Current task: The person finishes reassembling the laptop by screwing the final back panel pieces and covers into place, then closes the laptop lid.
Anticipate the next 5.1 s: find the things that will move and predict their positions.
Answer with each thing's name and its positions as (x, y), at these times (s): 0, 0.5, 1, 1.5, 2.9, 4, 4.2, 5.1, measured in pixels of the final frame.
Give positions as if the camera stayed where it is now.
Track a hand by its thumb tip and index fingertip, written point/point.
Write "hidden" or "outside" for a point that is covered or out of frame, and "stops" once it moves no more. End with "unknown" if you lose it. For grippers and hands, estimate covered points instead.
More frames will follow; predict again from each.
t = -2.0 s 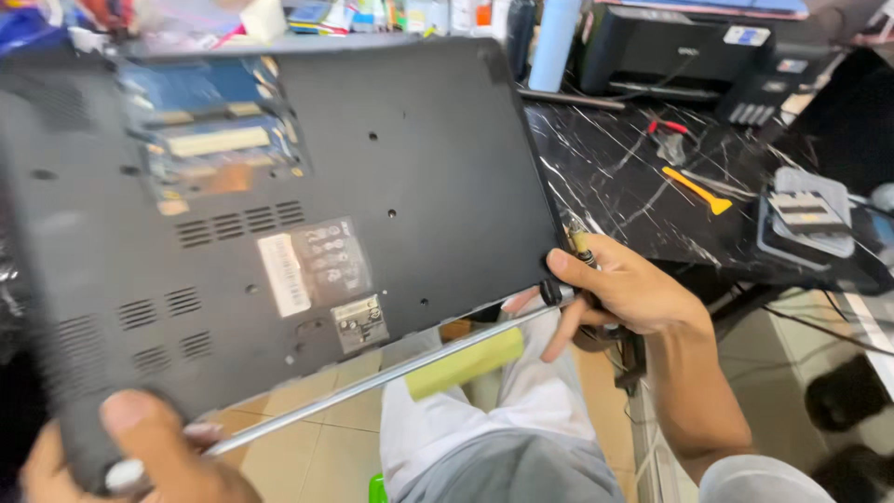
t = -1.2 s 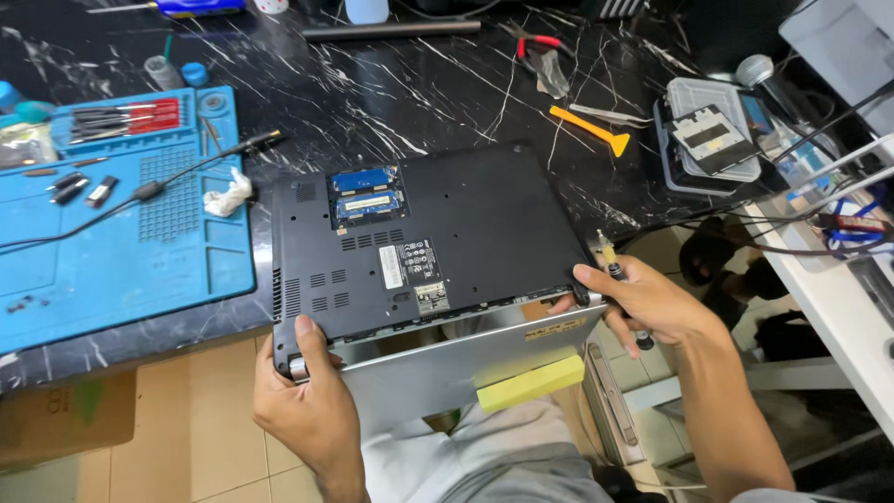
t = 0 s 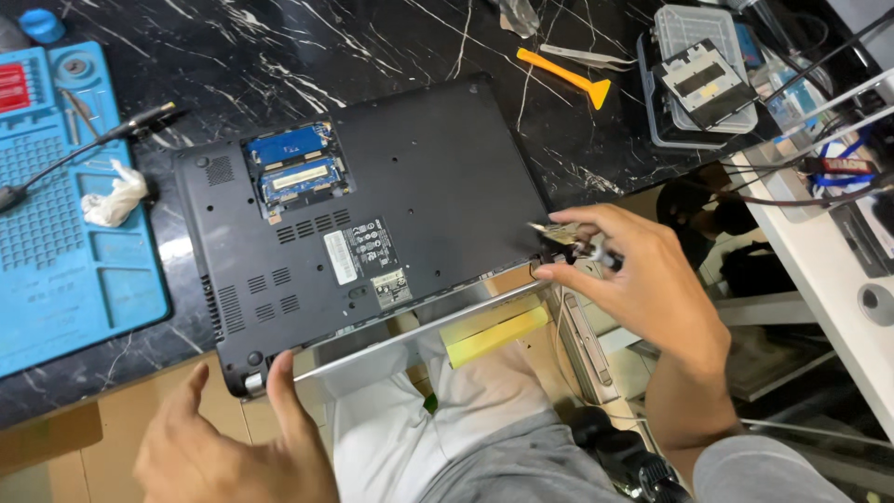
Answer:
black and white precision screwdriver: (594, 251) (627, 206) (670, 146) (367, 58) (259, 66) (359, 96) (366, 82) (342, 100)
black vented memory cover: (705, 84) (703, 88) (570, 135) (305, 117) (314, 177) (309, 190) (309, 186) (311, 183)
left hand: (284, 342)/(201, 367) (573, 246)/(549, 225) (576, 198)/(535, 111) (348, 183)/(193, 56) (300, 218)/(229, 82) (303, 211)/(270, 144) (300, 204)/(269, 142) (303, 206)/(237, 126)
right hand: (542, 278)/(555, 217) (650, 102)/(736, 58) (638, 97)/(641, 77) (299, 64)/(322, 81) (262, 162)/(184, 68) (326, 136)/(314, 123) (334, 121)/(322, 110) (328, 179)/(295, 126)

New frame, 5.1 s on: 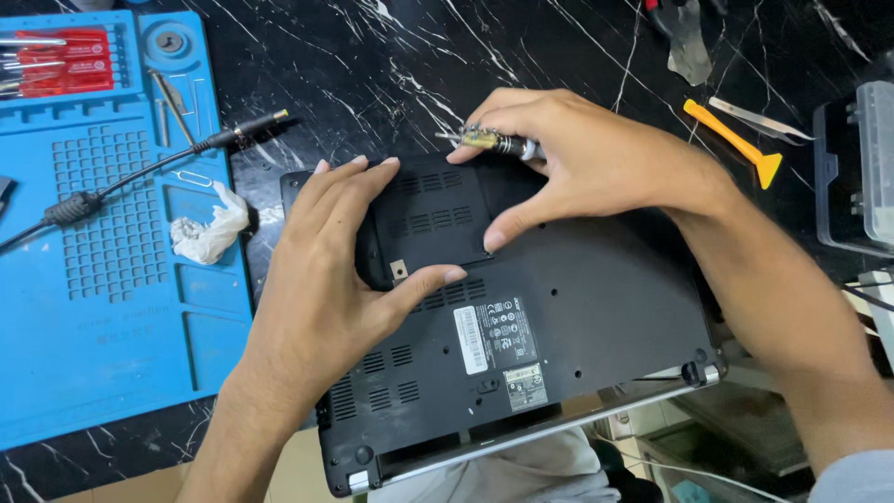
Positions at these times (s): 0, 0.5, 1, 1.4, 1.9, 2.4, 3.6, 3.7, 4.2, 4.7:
black and white precision screwdriver: (520, 147) (515, 168) stops
left hand: (459, 277)/(393, 164) (458, 282)/(390, 192) (448, 278)/(387, 191) (409, 273)/(390, 182) (417, 279)/(383, 181) (412, 276)/(392, 191) (406, 277)/(373, 167) (407, 280)/(373, 168) (405, 276)/(378, 177) (401, 274)/(380, 169)
right hand: (483, 240)/(447, 163) (491, 274)/(451, 164) (486, 273)/(452, 168) (485, 272)/(454, 167) (487, 268)/(454, 159) (495, 279)/(468, 177) (485, 271)/(455, 153) (485, 273)/(457, 155) (487, 268)/(457, 157) (483, 265)/(454, 147)

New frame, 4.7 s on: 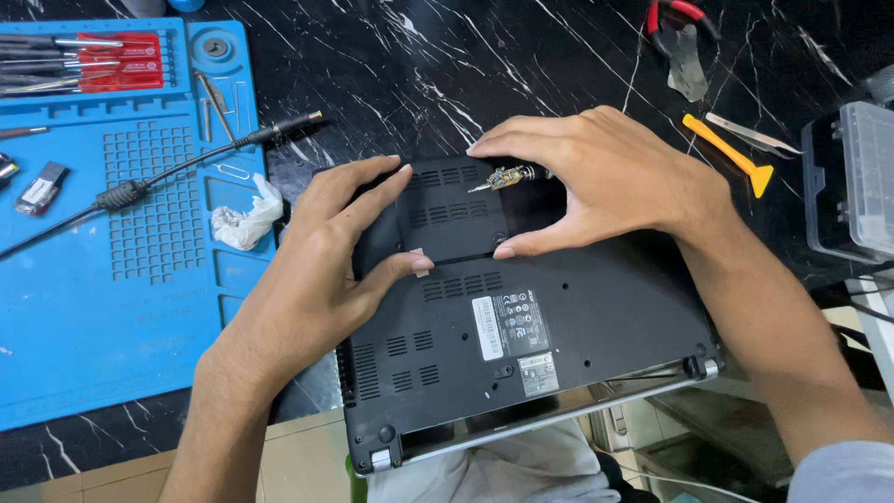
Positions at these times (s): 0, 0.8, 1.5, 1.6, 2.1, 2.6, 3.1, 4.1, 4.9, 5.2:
black and white precision screwdriver: (528, 173) (528, 183) (528, 177) (527, 178) (524, 175) (527, 174) (540, 158) (528, 167) stops
left hand: (427, 263)/(411, 165) (432, 262)/(413, 180) (430, 266)/(409, 168) (433, 265)/(409, 169) (431, 261)/(408, 171) (436, 264)/(412, 172) (444, 262)/(420, 182) (441, 271)/(413, 181) (439, 262)/(409, 188) (441, 260)/(414, 178)
right hand: (501, 258)/(475, 150) (504, 259)/(481, 165) (504, 256)/(478, 154) (502, 256)/(477, 154) (503, 257)/(487, 153) (503, 258)/(487, 159) (513, 257)/(495, 147) (504, 255)/(487, 151) (500, 265)/(490, 157) (499, 267)/(495, 178)

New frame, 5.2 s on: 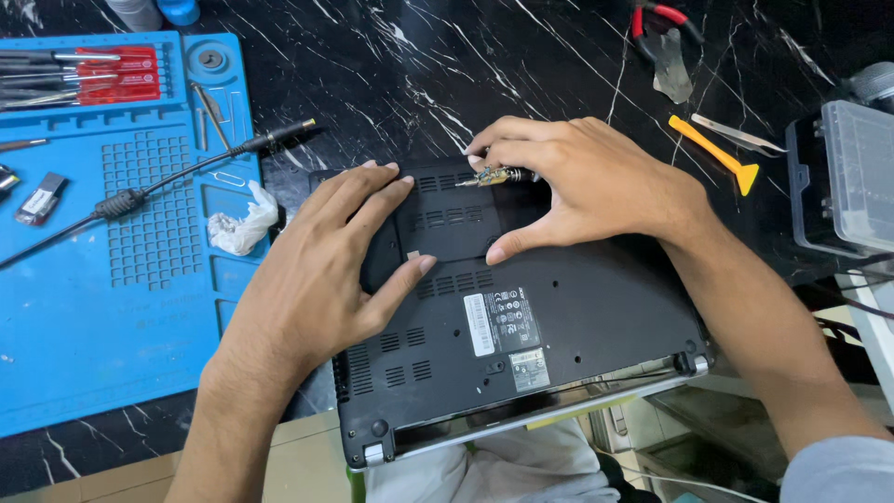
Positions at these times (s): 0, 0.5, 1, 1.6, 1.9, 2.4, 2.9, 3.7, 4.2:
black and white precision screwdriver: (517, 173) (518, 168) (520, 174) (524, 177) (523, 178) (522, 185) (518, 175) (545, 162) (587, 355)
left hand: (432, 260)/(404, 181) (435, 270)/(409, 175) (426, 260)/(414, 188) (446, 268)/(408, 181) (446, 265)/(408, 175) (446, 259)/(408, 173) (431, 242)/(416, 175) (469, 245)/(458, 177) (540, 383)/(550, 352)
right hand: (490, 267)/(485, 180) (488, 261)/(466, 156) (495, 268)/(480, 175) (504, 265)/(468, 162) (497, 256)/(471, 161) (496, 254)/(471, 165) (481, 242)/(478, 172) (518, 213)/(505, 164) (570, 366)/(528, 320)

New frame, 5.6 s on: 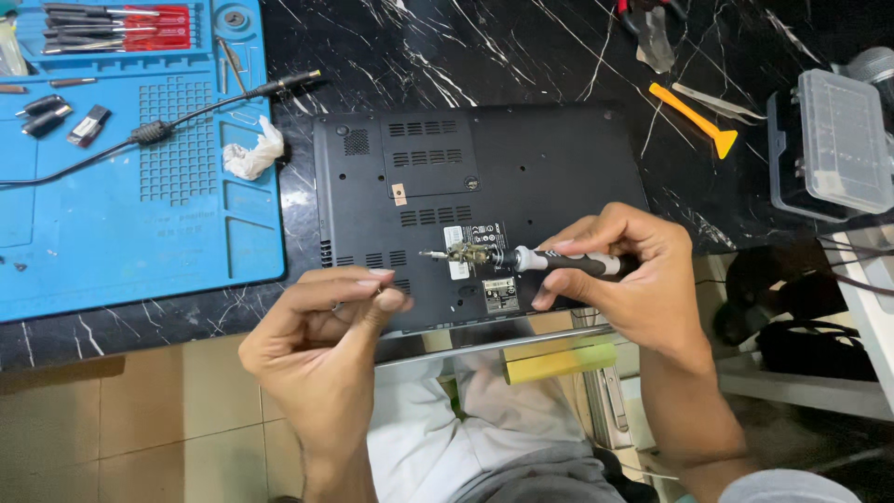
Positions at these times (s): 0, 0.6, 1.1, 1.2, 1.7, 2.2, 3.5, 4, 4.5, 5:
black and white precision screwdriver: (534, 260) (515, 280) (518, 278) (514, 278) (513, 143) (437, 130) (393, 127) (392, 129) (392, 120) (398, 121)
left hand: (393, 287)/(374, 289) (397, 286)/(391, 288) (412, 287)/(411, 285) (400, 286)/(405, 279) (411, 265)/(389, 197) (438, 262)/(383, 191) (426, 259)/(383, 192) (428, 259)/(384, 190) (434, 261)/(380, 192) (434, 263)/(382, 196)
right hand: (542, 279)/(573, 263) (530, 302)/(556, 279) (536, 293)/(556, 275) (529, 296)/(552, 270) (523, 124)/(563, 76) (431, 130)/(440, 75) (350, 146)/(386, 84) (365, 187)/(362, 98) (366, 178)/(362, 122) (376, 173)/(368, 120)

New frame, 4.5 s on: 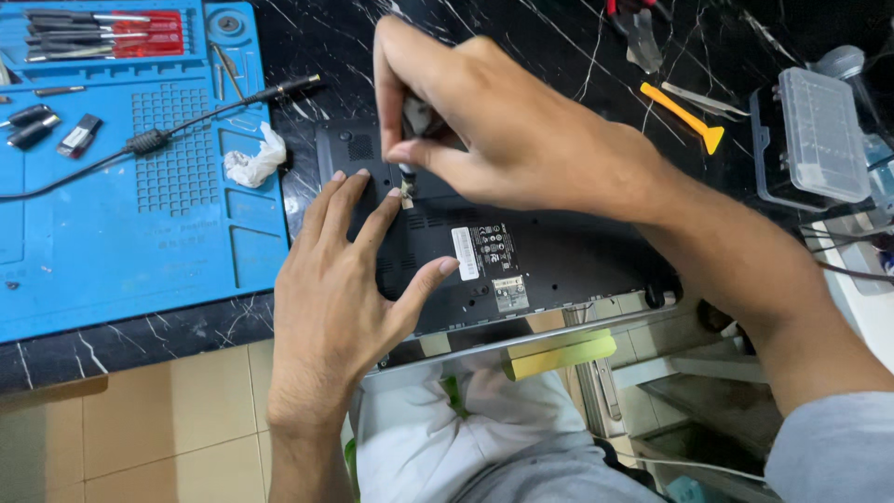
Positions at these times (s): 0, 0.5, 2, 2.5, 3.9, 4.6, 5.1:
black and white precision screwdriver: (415, 126) (420, 127) (617, 206) (651, 229) (612, 125) (556, 129) (526, 120)
left hand: (452, 264)/(395, 197) (452, 266)/(397, 201) (497, 255)/(513, 262) (508, 254)/(507, 258) (520, 226)/(478, 189) stops
right hand: (387, 183)/(387, 128) (396, 178)/(393, 127) (591, 206)/(658, 179) (677, 224)/(730, 205) (585, 137)/(660, 67) (533, 156)/(554, 128) (479, 142)/(533, 87)

